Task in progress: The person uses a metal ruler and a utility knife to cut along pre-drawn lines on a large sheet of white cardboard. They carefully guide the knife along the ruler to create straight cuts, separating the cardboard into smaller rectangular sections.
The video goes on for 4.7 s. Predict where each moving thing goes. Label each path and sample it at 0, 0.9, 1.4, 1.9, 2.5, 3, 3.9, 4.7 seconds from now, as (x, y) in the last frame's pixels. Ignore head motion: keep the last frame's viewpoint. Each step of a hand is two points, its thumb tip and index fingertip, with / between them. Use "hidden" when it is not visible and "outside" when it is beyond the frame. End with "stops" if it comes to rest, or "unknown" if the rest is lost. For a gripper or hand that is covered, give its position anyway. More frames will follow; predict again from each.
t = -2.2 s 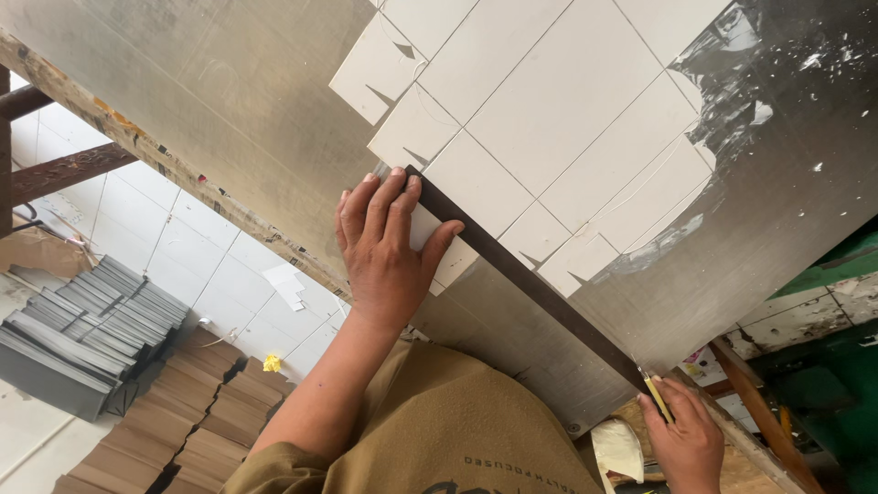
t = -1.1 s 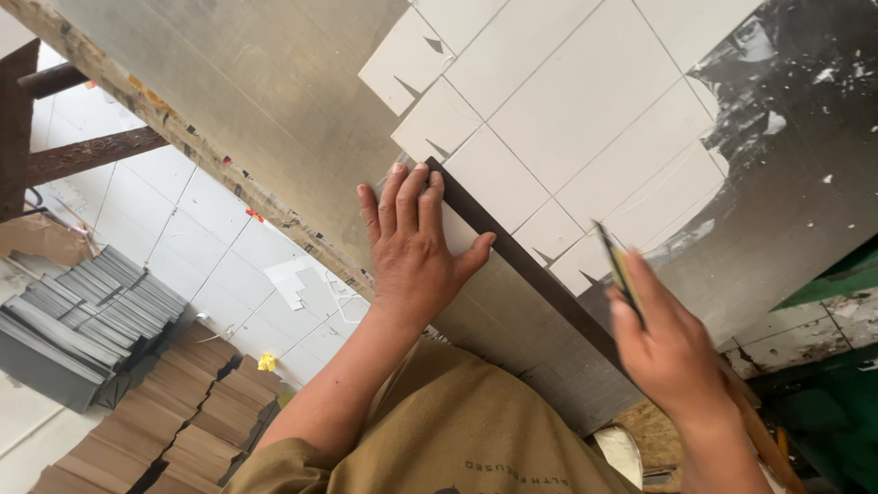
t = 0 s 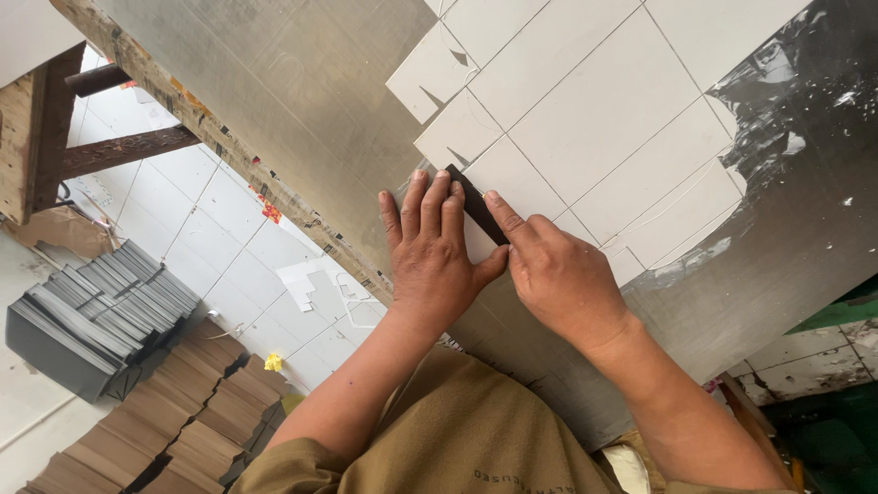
long dark metal ruler: (483, 215) (543, 284) (546, 288) (482, 219) (481, 219) (541, 287) (478, 220) (529, 274)
right hand: (521, 246)/(491, 188) (567, 308)/(535, 249) (584, 322)/(554, 268) (511, 252)/(489, 194) (530, 271)/(499, 211) (578, 324)/(548, 267) (508, 249)/(484, 194) (572, 318)/(538, 255)

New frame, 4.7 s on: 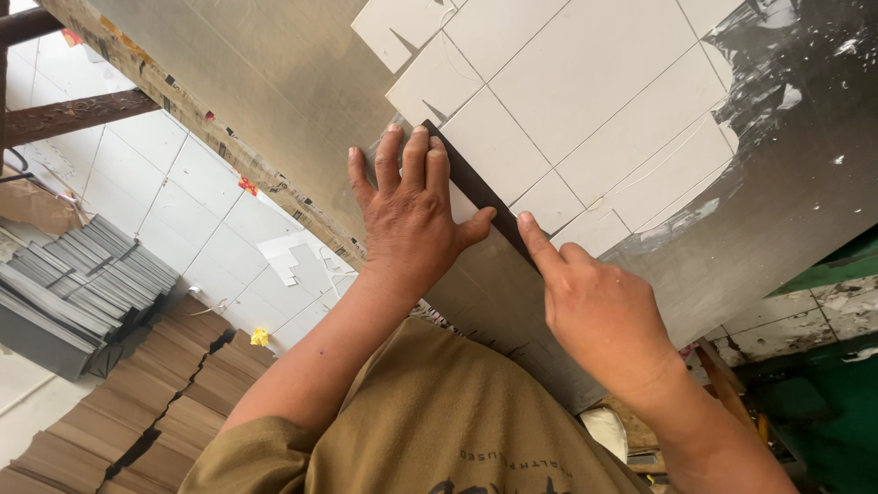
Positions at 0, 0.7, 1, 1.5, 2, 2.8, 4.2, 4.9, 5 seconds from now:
long dark metal ruler: (517, 237) (525, 247) (467, 182) (467, 181) (457, 177) (526, 253) (507, 234) (541, 264) (541, 264)
yellow utility knife: hidden hidden hidden hidden hidden hidden hidden (630, 295) (648, 332)
right hand: (560, 284)/(526, 217) (559, 283)/(531, 224) (501, 216)/(476, 154) (501, 210)/(476, 149) (496, 213)/(465, 149) (569, 292)/(536, 229) (541, 260)/(504, 195) (617, 312)/(629, 285) (619, 345)/(640, 332)

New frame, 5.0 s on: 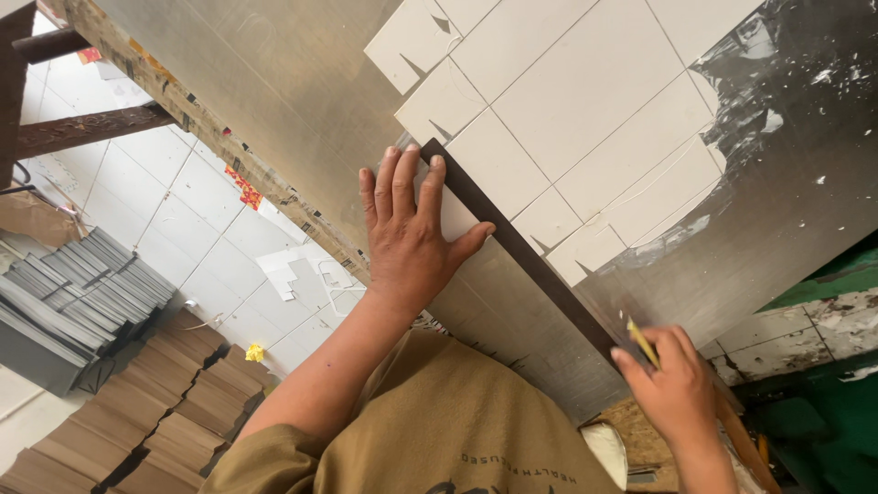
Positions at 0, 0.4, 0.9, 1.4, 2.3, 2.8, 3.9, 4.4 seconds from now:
yellow utility knife: (645, 344) (658, 390) stops
left hand: (494, 219)/(438, 164) (495, 220)/(440, 164) (494, 222)/(440, 165) (495, 222)/(441, 167) (495, 223)/(440, 167) (495, 222)/(441, 167) (496, 224)/(441, 167) (494, 220)/(457, 173)
right hand: (616, 358)/(637, 345) (629, 408)/(655, 381) (642, 407)/(656, 380) stops

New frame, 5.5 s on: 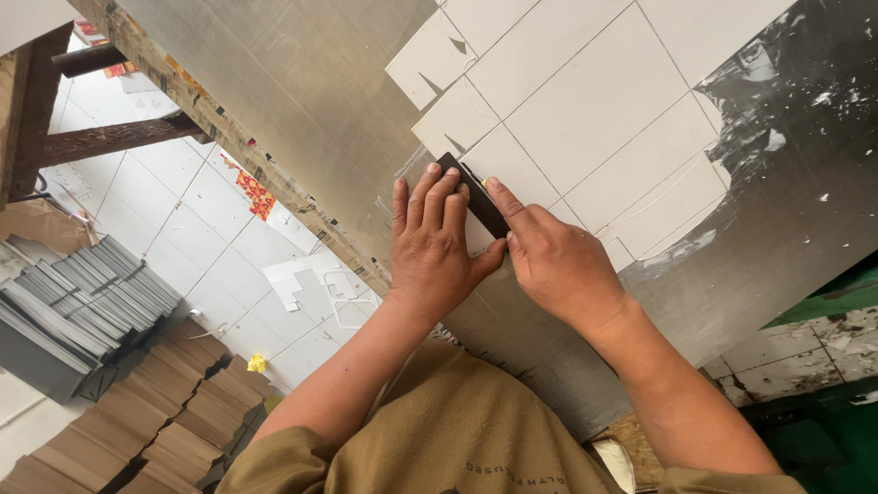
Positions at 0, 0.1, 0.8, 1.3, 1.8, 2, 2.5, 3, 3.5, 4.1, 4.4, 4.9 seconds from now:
long dark metal ruler: (486, 213) (484, 213) (526, 265) (536, 278) (519, 258) (481, 213) (481, 213) (480, 213) (532, 273) (539, 281) (480, 214) (479, 213)
yellow utility knife: (486, 184) (482, 185) (516, 228) (537, 253) (508, 213) (476, 184) hidden hidden hidden (533, 248) (474, 184) hidden
right hand: (514, 238)/(490, 176) (514, 235)/(487, 176) (553, 282)/(523, 230) (571, 310)/(541, 252) (539, 272)/(517, 216) (509, 236)/(479, 175) (510, 235)/(478, 178) (523, 252)/(494, 197) (566, 307)/(539, 249) (563, 303)/(539, 246) (508, 236)/(477, 180) (508, 237)/(476, 178)

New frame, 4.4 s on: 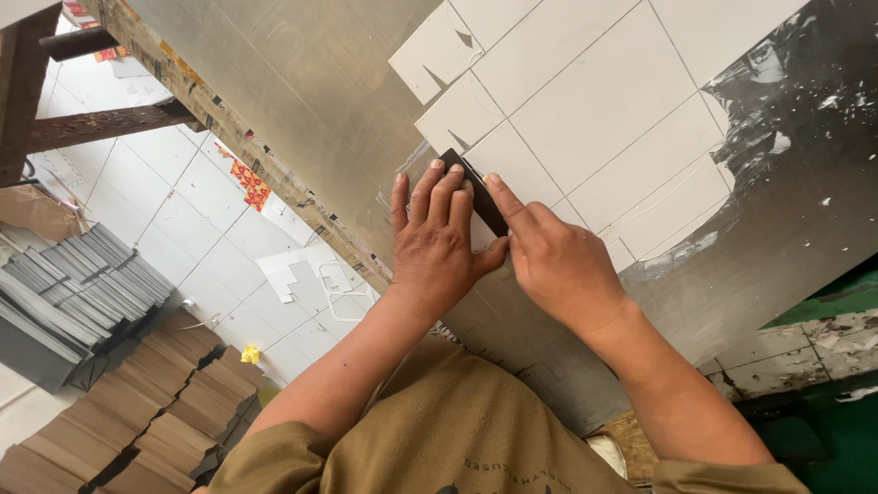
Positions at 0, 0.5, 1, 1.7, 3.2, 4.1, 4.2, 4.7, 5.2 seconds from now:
long dark metal ruler: (487, 210) (486, 209) (491, 214) (540, 274) (473, 338) (560, 278) (554, 253) (596, 314) (574, 338)
yellow utility knife: (484, 180) hidden hidden hidden (582, 426) (582, 278) (600, 277) (581, 262) (487, 291)
left hand: (502, 240)/(468, 189) (502, 237)/(467, 186) (502, 240)/(469, 189) (503, 241)/(467, 187) (399, 266)/(371, 221) (469, 147)/(428, 92) (444, 125)/(408, 72) (511, 194)/(490, 169) (470, 299)/(474, 256)
right hand: (517, 233)/(487, 176) (517, 234)/(486, 173) (537, 260)/(505, 201) (579, 310)/(549, 251) (551, 435)/(561, 436) (560, 310)/(563, 270) (580, 304)/(575, 264) (566, 294)/(557, 243) (508, 305)/(491, 259)

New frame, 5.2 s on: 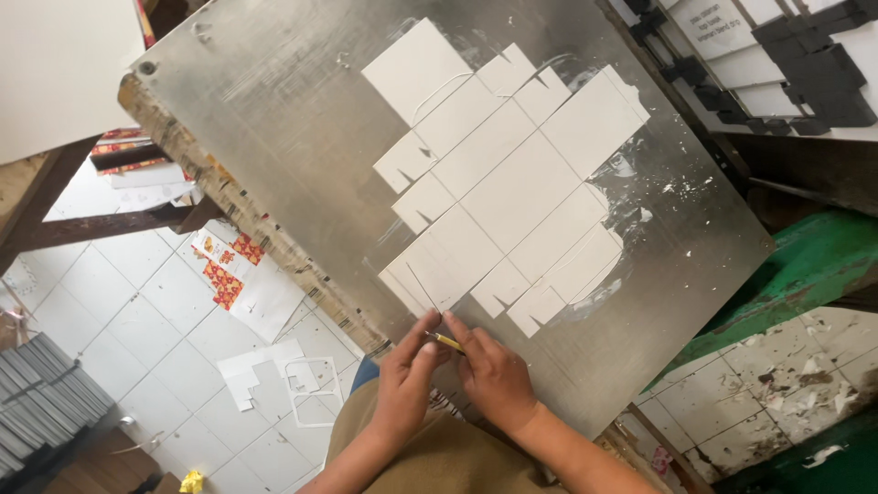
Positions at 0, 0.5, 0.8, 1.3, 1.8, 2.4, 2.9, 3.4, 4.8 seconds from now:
long dark metal ruler: (519, 375) (505, 397) (556, 395) (576, 409) (498, 293) (491, 286) (489, 283) (488, 281) (484, 277)
yellow utility knife: (447, 342) (469, 387) (385, 298) (243, 147) (239, 148) stops
left hand: (433, 346)/(435, 313) (439, 330)/(454, 338) (332, 275)/(343, 266) (252, 144)/(239, 143) (245, 140)/(238, 144) stops
right hand: (466, 357)/(449, 315) (448, 329)/(462, 310) (510, 311)/(504, 273) (513, 313)/(498, 267) (514, 313)/(493, 272) (518, 312)/(486, 269) stops

